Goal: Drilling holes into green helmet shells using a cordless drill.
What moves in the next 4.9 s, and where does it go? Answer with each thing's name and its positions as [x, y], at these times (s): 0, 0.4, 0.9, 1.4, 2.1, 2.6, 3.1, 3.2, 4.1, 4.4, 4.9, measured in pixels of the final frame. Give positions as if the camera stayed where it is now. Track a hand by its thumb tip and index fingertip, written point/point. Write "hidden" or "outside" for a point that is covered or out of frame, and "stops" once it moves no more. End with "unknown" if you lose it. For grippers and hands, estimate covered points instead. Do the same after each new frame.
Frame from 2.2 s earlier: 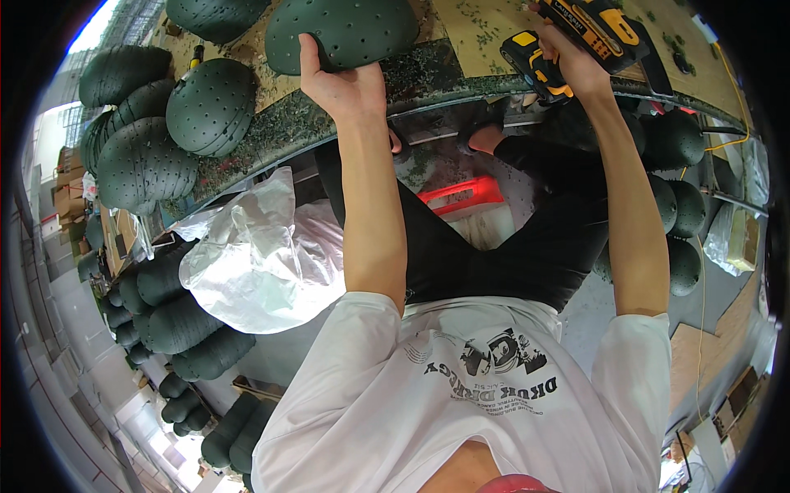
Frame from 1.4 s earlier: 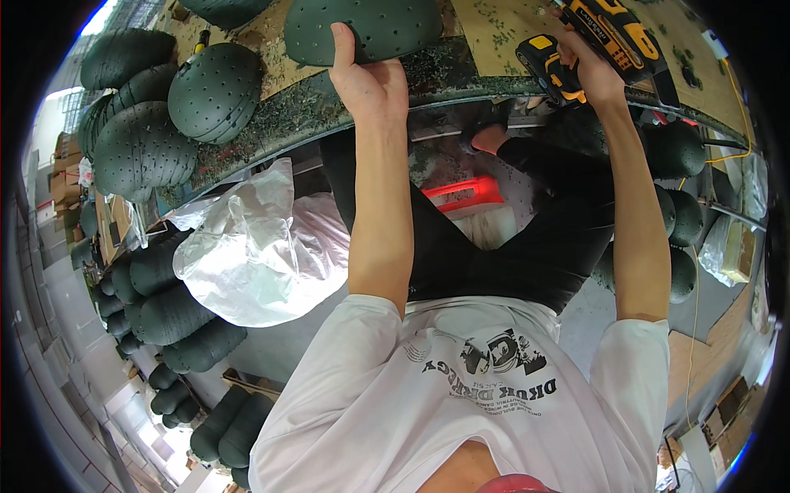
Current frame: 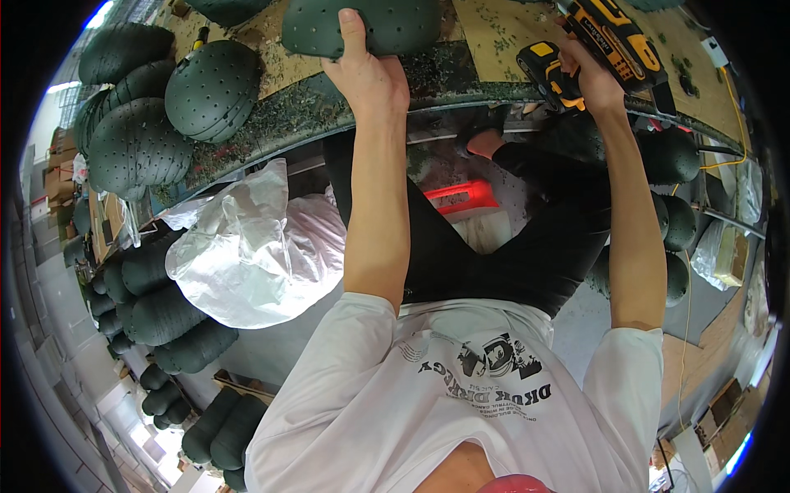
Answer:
left hand: [345, 6]/outside [352, 3]/outside outside [353, 5]/[348, 4] [355, 7]/[348, 10] [369, 5]/[359, 8] [367, 8]/[353, 13] [364, 9]/[349, 13] [356, 13]/[343, 16] [397, 34]/[370, 23] [389, 47]/[369, 36]
right hand: [564, 42]/[564, 53] [563, 42]/[557, 43] [562, 44]/[559, 50] [564, 41]/[558, 44] [564, 41]/[556, 33] [564, 41]/[561, 41] [566, 45]/[566, 54] [565, 43]/[565, 52] [558, 39]/[555, 45] [575, 48]/[567, 40] [582, 50]/[581, 50]

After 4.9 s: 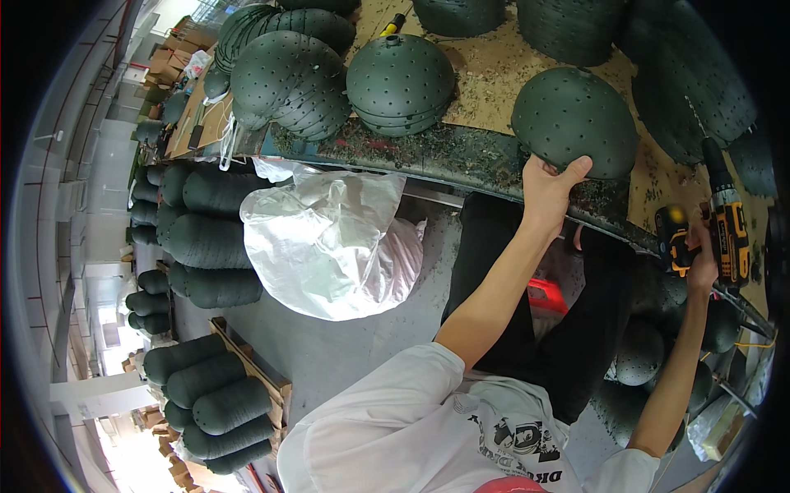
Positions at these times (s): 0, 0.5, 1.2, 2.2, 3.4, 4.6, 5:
green perforated helmet shell: [574, 121] [572, 129] [564, 145] [572, 155] [570, 163] [599, 175] [597, 173]
yellow and black cordless drill: [721, 232] [731, 246] [727, 246] [722, 244] [728, 236] [643, 378] [628, 379]
left hand: [591, 162]/[575, 138] [581, 168]/[565, 148] [574, 192]/[550, 162] [573, 190]/[550, 160] [563, 198]/[555, 169] [608, 229]/[592, 204] [608, 228]/[591, 203]
right hand: [699, 225]/[698, 225] [707, 244]/[705, 236] [707, 235]/[708, 214] [703, 231]/[704, 215] [704, 226]/[707, 207] [620, 377]/[631, 360] [599, 376]/[623, 354]

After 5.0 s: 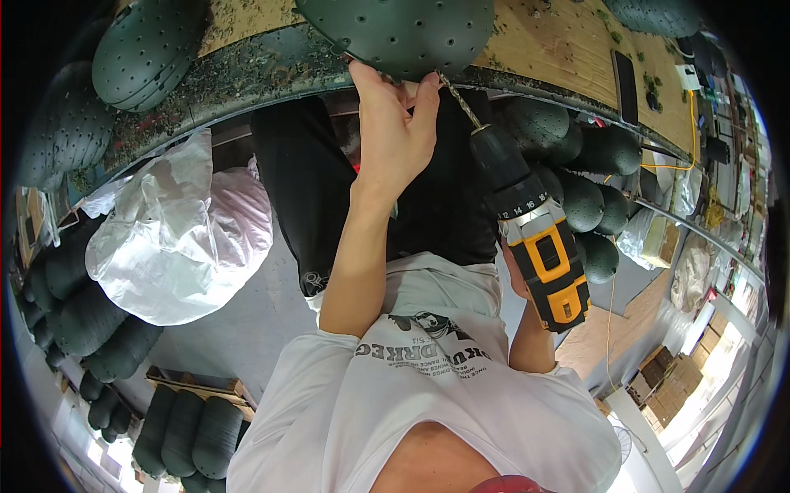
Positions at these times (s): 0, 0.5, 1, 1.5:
yellow and black cordless drill: [535, 232] [532, 227] [520, 218] [517, 211]
right hand: [499, 240]/[516, 207] [499, 236]/[513, 209] [493, 225]/[507, 208] [489, 224]/[508, 207]

